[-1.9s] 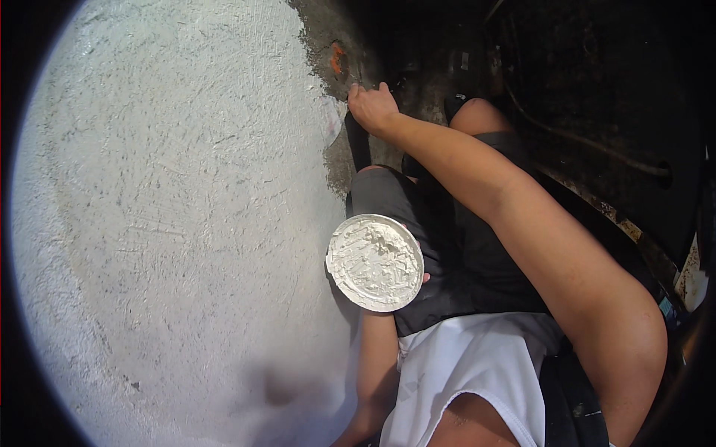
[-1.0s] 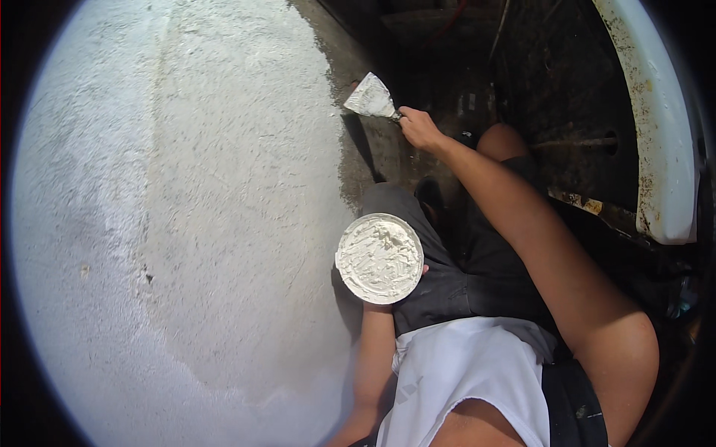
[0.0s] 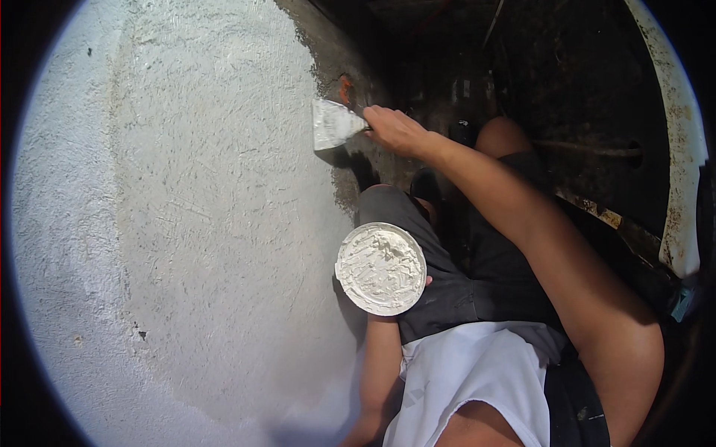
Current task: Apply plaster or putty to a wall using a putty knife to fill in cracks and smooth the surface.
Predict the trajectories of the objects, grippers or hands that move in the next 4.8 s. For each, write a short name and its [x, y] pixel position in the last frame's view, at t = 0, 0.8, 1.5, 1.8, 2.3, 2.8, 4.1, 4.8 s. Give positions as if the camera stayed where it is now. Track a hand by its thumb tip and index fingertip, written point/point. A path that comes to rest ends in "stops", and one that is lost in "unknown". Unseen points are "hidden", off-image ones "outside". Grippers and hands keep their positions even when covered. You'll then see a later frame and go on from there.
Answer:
metal putty knife with black handle: [339, 124] [362, 123] [361, 113] [364, 107] [355, 126] [367, 136] [361, 143] [365, 145]
left hand: [359, 283]/[380, 239] [356, 277]/[380, 242] [402, 280]/[395, 243] [375, 277]/[388, 241] [358, 278]/[382, 239] [352, 272]/[381, 242] [357, 278]/[379, 242] [355, 281]/[378, 243]
right hand: [369, 133]/[375, 122] [393, 127]/[393, 121] [392, 125]/[393, 121] [386, 139]/[386, 139] [383, 134]/[384, 125] [396, 136]/[396, 134] [387, 144]/[386, 139] [393, 149]/[390, 144]

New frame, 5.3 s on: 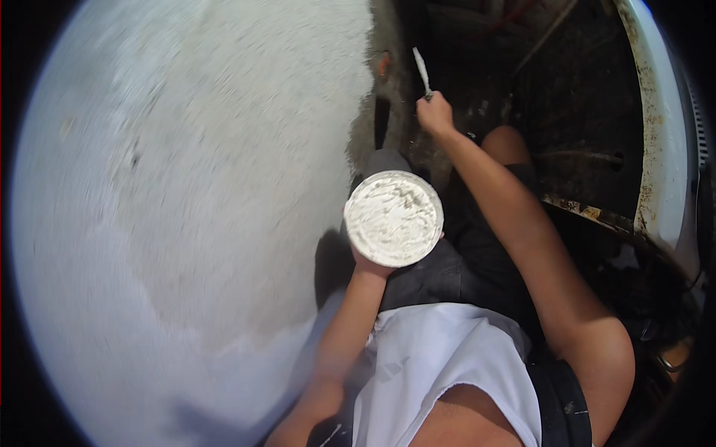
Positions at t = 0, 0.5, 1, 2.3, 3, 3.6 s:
metal putty knife with black handle: [423, 75] [465, 125] [482, 169] [454, 192] [436, 203] [432, 203]
left hand: [354, 204]/[396, 186] [360, 198]/[395, 181] [360, 196]/[394, 175] [350, 204]/[378, 178] [349, 200]/[385, 177] [353, 201]/[390, 179]
right hand: [422, 101]/[428, 101] [475, 153]/[477, 135] [492, 205]/[499, 189] [482, 227]/[483, 208] [464, 234]/[461, 218] [452, 239]/[454, 224]

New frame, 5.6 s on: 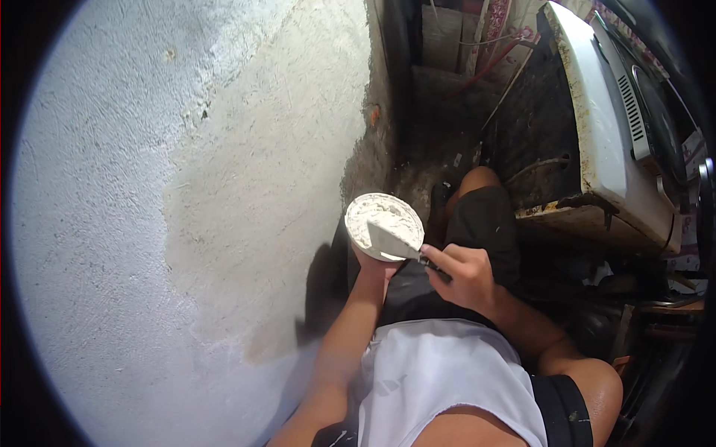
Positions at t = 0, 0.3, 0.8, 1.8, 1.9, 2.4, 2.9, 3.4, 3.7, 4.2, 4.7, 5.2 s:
metal putty knife with black handle: [402, 246] [408, 248] [415, 241] [467, 173] [459, 170] [459, 175] [463, 184] [458, 168] [454, 169] [466, 164] [384, 100] [345, 124]
round tub of white putty: [384, 227] [383, 228] [387, 226] [299, 172] [304, 165] [378, 281] [300, 291] [365, 242] [371, 259] [366, 269] [358, 277] [356, 286]
left hand: [354, 220]/[382, 203] [352, 220]/[380, 203] [361, 219]/[385, 199] [251, 160]/[314, 94] [278, 162]/[340, 105] [348, 264]/[394, 238] [269, 294]/[293, 256] [321, 234]/[370, 199] [326, 250]/[368, 223] [340, 250]/[378, 238] [328, 261]/[368, 250] [320, 274]/[366, 257]
right hand: [434, 267]/[430, 247] [437, 272]/[433, 251] [435, 262]/[431, 246] [483, 205]/[480, 193] [474, 201]/[473, 190] [468, 199]/[467, 187] [467, 198]/[465, 187] [472, 197]/[468, 186] [471, 198]/[466, 191] [466, 198]/[466, 187] [391, 123]/[395, 115] [358, 139]/[359, 132]

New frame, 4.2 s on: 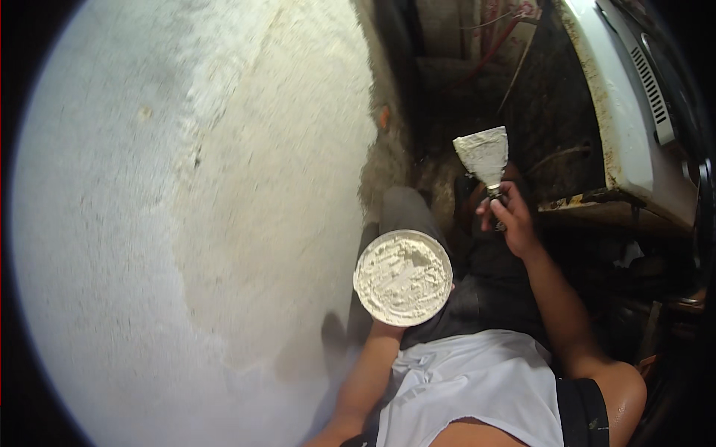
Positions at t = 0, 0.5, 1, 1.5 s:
metal putty knife with black handle: [488, 164] [400, 109] [369, 137] [364, 140]
round tub of white putty: [403, 278] [397, 286] [394, 296] [392, 301]
left hand: [376, 263]/[411, 248] [368, 274]/[404, 260] [360, 287]/[402, 267] [356, 291]/[397, 271]
right hand: [492, 199]/[491, 188] [411, 132]/[414, 123] [384, 150]/[384, 142] [380, 159]/[385, 156]

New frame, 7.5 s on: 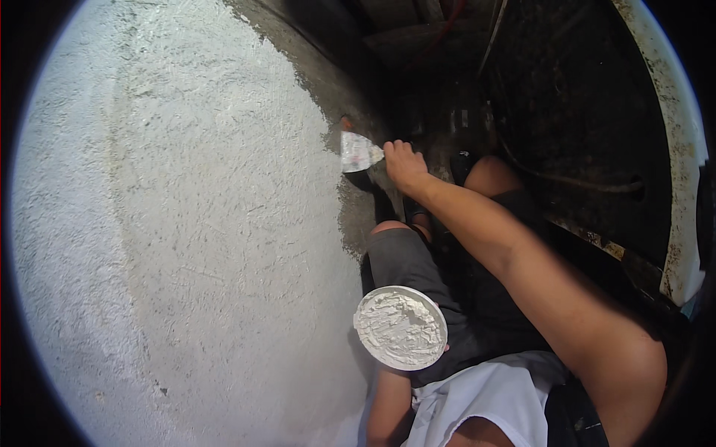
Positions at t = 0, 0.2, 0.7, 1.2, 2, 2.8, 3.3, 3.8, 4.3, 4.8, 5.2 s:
metal putty knife with black handle: [361, 153] [368, 141] [368, 127] [339, 165] [391, 132] [321, 96] [343, 229] [458, 274] [453, 283] [462, 287] [469, 290]
round tub of white putty: hidden [401, 325] [400, 322] [399, 326] hidden [401, 298] [400, 306] [405, 291] [399, 276] stops
right hand: [393, 161]/[391, 154] [394, 155]/[391, 153] [385, 154]/[382, 153] [369, 168]/[366, 159] [418, 166]/[411, 159] [330, 213]/[319, 141] [396, 282]/[359, 270] [487, 290]/[475, 272] [494, 291]/[480, 277] [507, 297]/[492, 283] [515, 300]/[499, 286]

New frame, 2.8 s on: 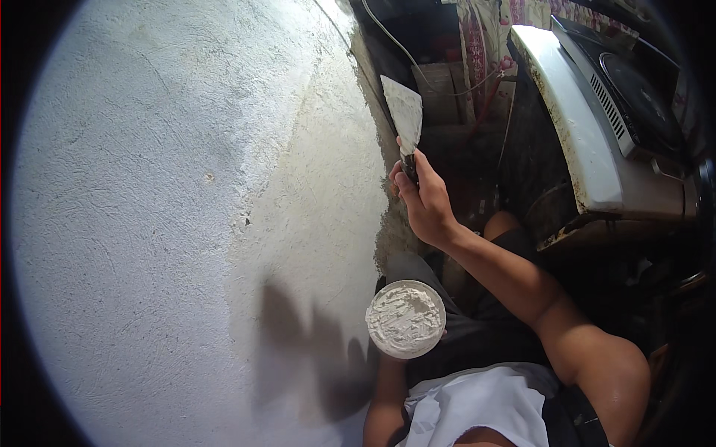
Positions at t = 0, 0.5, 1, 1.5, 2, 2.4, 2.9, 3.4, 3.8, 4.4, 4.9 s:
metal putty knife with black handle: [406, 126] [398, 189] [456, 266] [453, 281] [459, 284] [464, 285] [488, 269] [488, 250] [477, 253] [472, 261] [468, 258]
round tub of white putty: [406, 320] [405, 318] [415, 288] [412, 282] [413, 282] [414, 282] [410, 282] [411, 281] [423, 284] stops
left hand: [372, 312]/[404, 296] [372, 312]/[407, 294] [385, 287]/[413, 264] [380, 285]/[404, 258] unknown
right hand: [395, 177]/[399, 146] [418, 227]/[398, 222] [477, 280]/[468, 265] [483, 292]/[472, 272] [493, 296]/[481, 276] [500, 296]/[486, 276] [517, 282]/[509, 262] [515, 271]/[511, 251] [507, 273]/[501, 254] [507, 270]/[495, 255] [497, 275]/[489, 255]

